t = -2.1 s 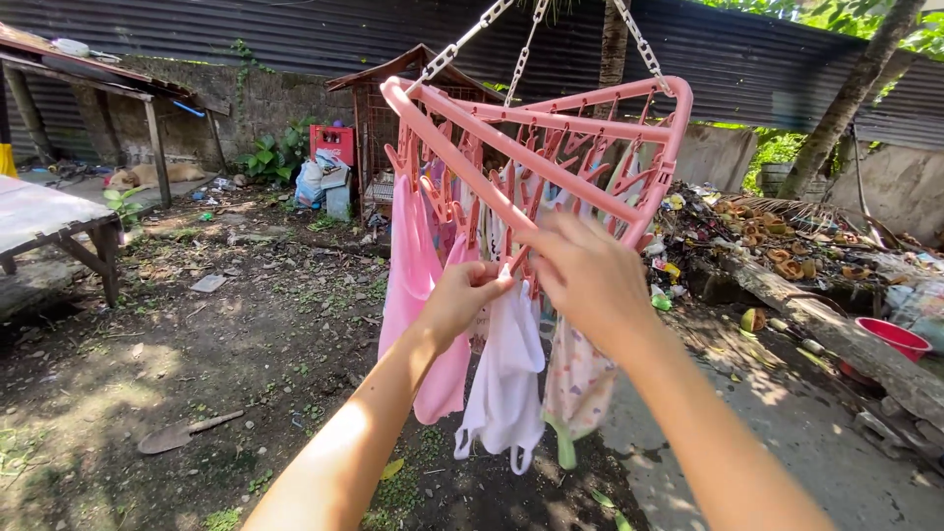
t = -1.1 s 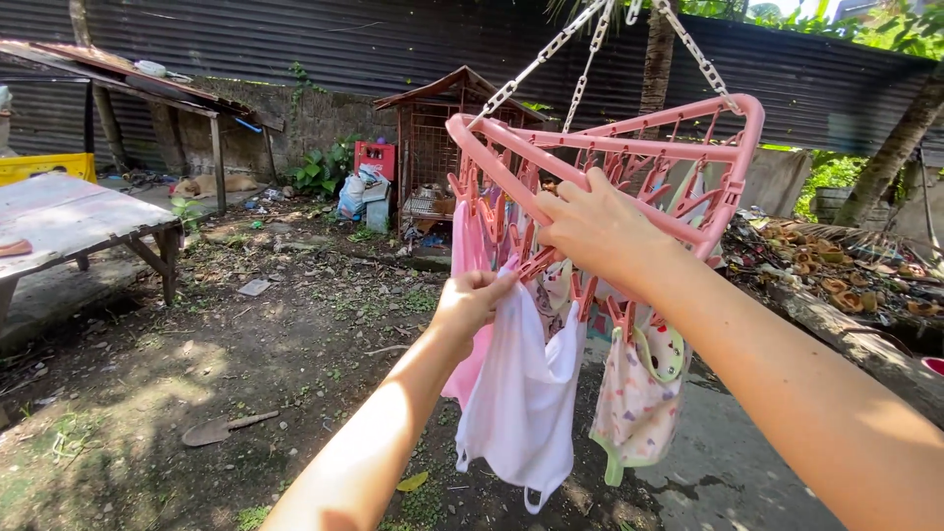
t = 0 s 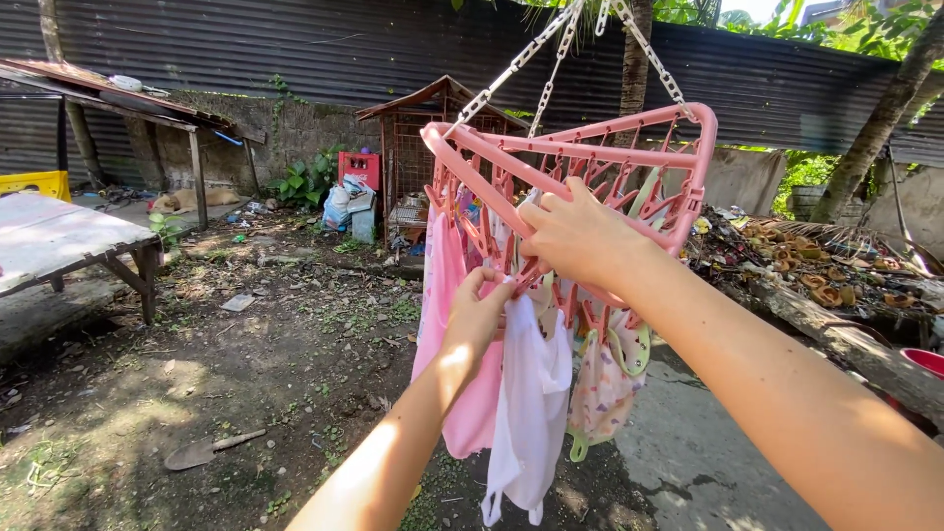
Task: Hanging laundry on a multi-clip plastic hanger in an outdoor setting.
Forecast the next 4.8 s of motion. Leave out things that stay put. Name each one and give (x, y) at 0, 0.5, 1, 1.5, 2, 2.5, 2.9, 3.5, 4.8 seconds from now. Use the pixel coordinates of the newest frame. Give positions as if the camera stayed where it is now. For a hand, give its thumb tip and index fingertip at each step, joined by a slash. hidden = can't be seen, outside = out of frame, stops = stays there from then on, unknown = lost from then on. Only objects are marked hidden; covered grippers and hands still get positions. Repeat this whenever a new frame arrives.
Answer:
pink plastic clip hanger: (575, 183) (572, 179) (568, 184) (566, 179) (584, 183) (583, 177) (574, 171) (589, 166) (572, 172)
plain white camisole: (528, 401) (492, 366) stops
plain pink camisole: (447, 317) (448, 317) (425, 340) (387, 327) (401, 339) (394, 325) (426, 342) (417, 320) (434, 328)
left hand: (511, 283)/(505, 286) (446, 255)/(430, 246) (442, 223)/(433, 223) (428, 214)/(420, 211) (426, 208)/(417, 201) (392, 204)/(402, 216) (391, 209)/(410, 235) (427, 219)/(425, 232) (423, 197)/(425, 204)
right hand: (543, 269)/(539, 259) (565, 276)/(535, 255) (480, 192)/(446, 185) (416, 183)/(419, 182) (432, 185)/(427, 183) (456, 182)/(453, 182) (455, 188)/(450, 185) (458, 190)/(463, 188) (453, 197)/(453, 195)

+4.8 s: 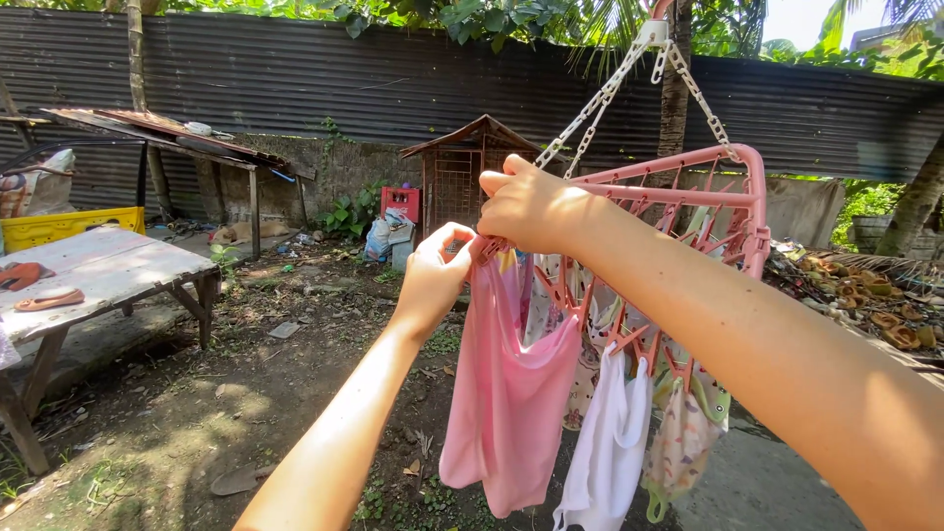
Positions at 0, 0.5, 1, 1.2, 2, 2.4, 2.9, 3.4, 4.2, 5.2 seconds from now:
pink plastic clip hanger: (634, 218) (626, 229) (596, 220) (586, 228) (560, 214) (583, 225) (583, 227) (560, 218) (592, 219) (589, 218)
plain pink camisole: (507, 395) (492, 373) (499, 274) stops
white printed camisole with green trim: hidden hidden (692, 326) (692, 326) (692, 326) (639, 403) (647, 397) (622, 381) (636, 383) (657, 358)
left hand: (481, 242)/(482, 248) (466, 249)/(457, 246) (652, 359)/(640, 309) (626, 370)/(604, 330) (470, 285)/(457, 282) (666, 308)/(657, 288) (681, 270)/(676, 270) (688, 256)/(679, 251) (665, 246)/(665, 240) (596, 275)/(614, 263)
right hand: (510, 241)/(510, 239) (613, 219)/(582, 207) (757, 259)/(711, 238) (786, 263)/(742, 235) (692, 232)/(679, 204) (686, 221)/(684, 209) (690, 209)/(694, 190) (682, 197)/(687, 188) (706, 197)/(710, 184) (724, 197)/(719, 181)

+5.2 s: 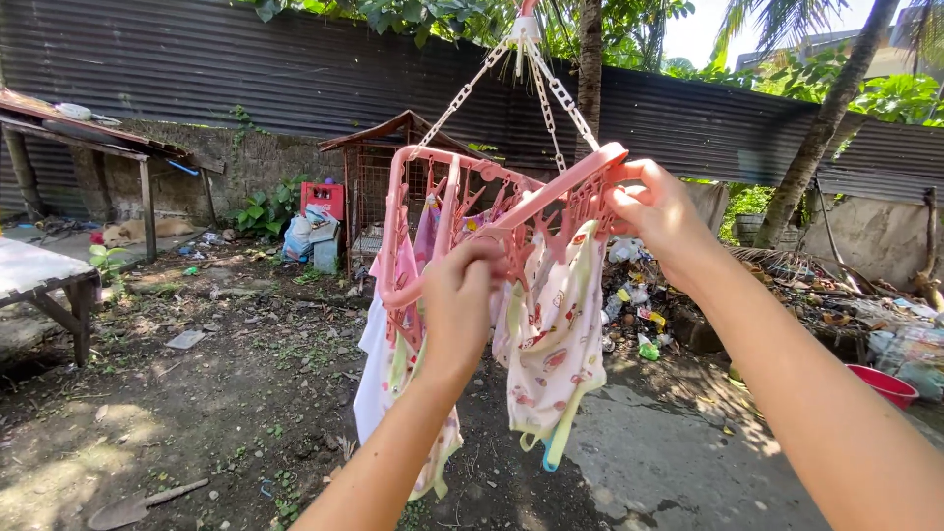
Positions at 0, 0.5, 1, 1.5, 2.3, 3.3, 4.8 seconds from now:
pink plastic clip hanger: (494, 209) (511, 215) (497, 213) (493, 211) (502, 215) (507, 215) (505, 193)
white printed camisole with green trim: (555, 336) (574, 357) (550, 377) (545, 361) (548, 358) (549, 357) (391, 293)
multicolored camisole with blue trim: (553, 447) (553, 447) (553, 447) (553, 447) (553, 447) (553, 447) (506, 363)
left hand: (501, 262)/(518, 251) (536, 309)/(539, 289) (548, 299)/(534, 288) (506, 307)/(505, 308) (525, 301)/(518, 316) (511, 285)/(515, 286) (520, 253)/(507, 259)
right hand: (607, 191)/(603, 176) (561, 249)/(561, 234) (497, 271)/(532, 244) (508, 247)/(522, 254) (523, 245)/(514, 239) (526, 250)/(519, 252) (476, 209)/(508, 211)

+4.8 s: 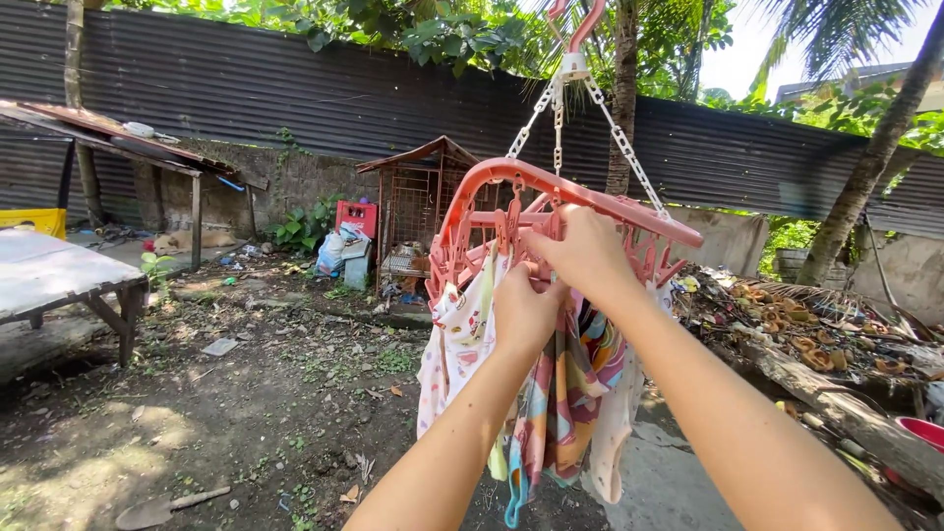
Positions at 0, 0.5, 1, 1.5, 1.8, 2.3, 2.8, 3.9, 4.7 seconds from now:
pink plastic clip hanger: (553, 224) (524, 216) (531, 223) (559, 226) (560, 223) (528, 214) (539, 205) (555, 211) (554, 208)
multicolored camisole with blue trim: (558, 391) (530, 394) (540, 376) (544, 390) (557, 378) (509, 342) (583, 433) (560, 406) (588, 409)
left hand: (565, 283)/(552, 288) (571, 282)/(565, 287) (548, 263)/(546, 269) (538, 242)/(540, 247) (534, 242)/(539, 246) (566, 296)/(562, 288) (592, 294)/(570, 285) (567, 281)/(565, 280) (566, 276)/(564, 268)
right hand: (525, 238)/(555, 241) (545, 211)/(532, 212) (571, 210)/(560, 212) (562, 219)/(551, 218) (546, 227)/(544, 228) (606, 246)/(594, 246) (591, 237)/(593, 236) (589, 238)/(587, 229) (587, 238)/(580, 231)

